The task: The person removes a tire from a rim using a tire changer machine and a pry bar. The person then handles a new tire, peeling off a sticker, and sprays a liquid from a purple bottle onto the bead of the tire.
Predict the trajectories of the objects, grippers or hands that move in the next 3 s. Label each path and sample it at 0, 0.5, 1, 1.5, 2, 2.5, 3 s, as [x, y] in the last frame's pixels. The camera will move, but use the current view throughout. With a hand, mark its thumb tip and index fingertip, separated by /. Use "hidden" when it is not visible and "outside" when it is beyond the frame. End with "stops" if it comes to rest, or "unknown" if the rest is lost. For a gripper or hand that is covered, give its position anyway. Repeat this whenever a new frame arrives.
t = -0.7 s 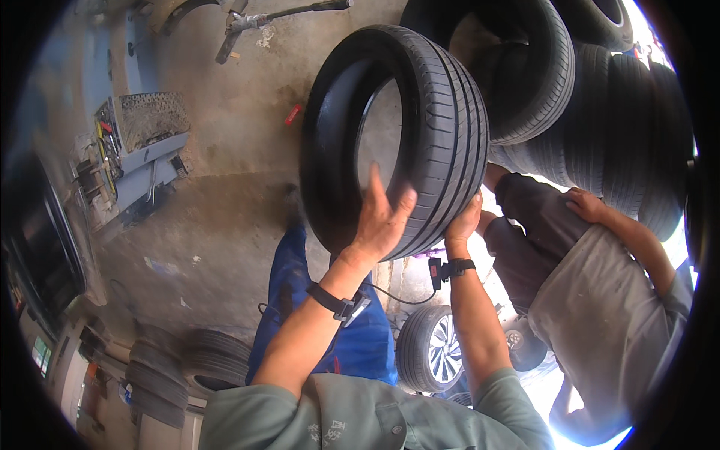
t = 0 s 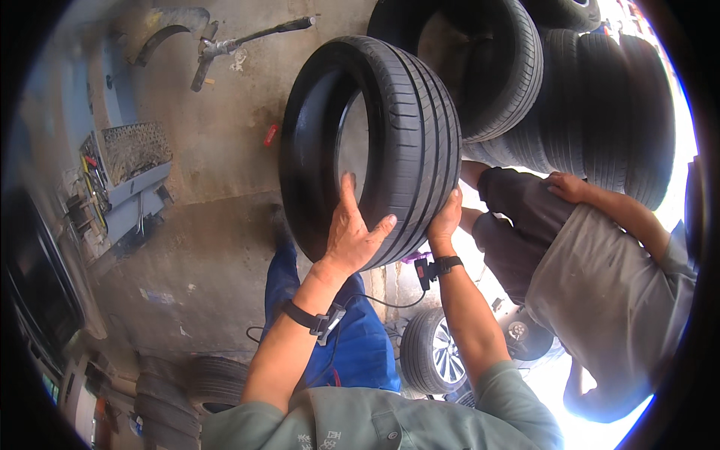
black rubber tire: [372, 151] [377, 148] [391, 144] [386, 140] [388, 143] [391, 146] [397, 148]
left hand: [393, 218]/[345, 172] [402, 153]/[368, 123] [383, 148]/[360, 123] [349, 141]/[329, 118] [343, 139]/[325, 118] [339, 133]/[319, 115] [334, 125]/[311, 109]
right hand: [456, 188]/[453, 178] [449, 187]/[449, 178] [439, 184]/[441, 178] [417, 181]/[429, 173] [421, 179]/[429, 172] [421, 178]/[430, 170] [424, 173]/[435, 165]

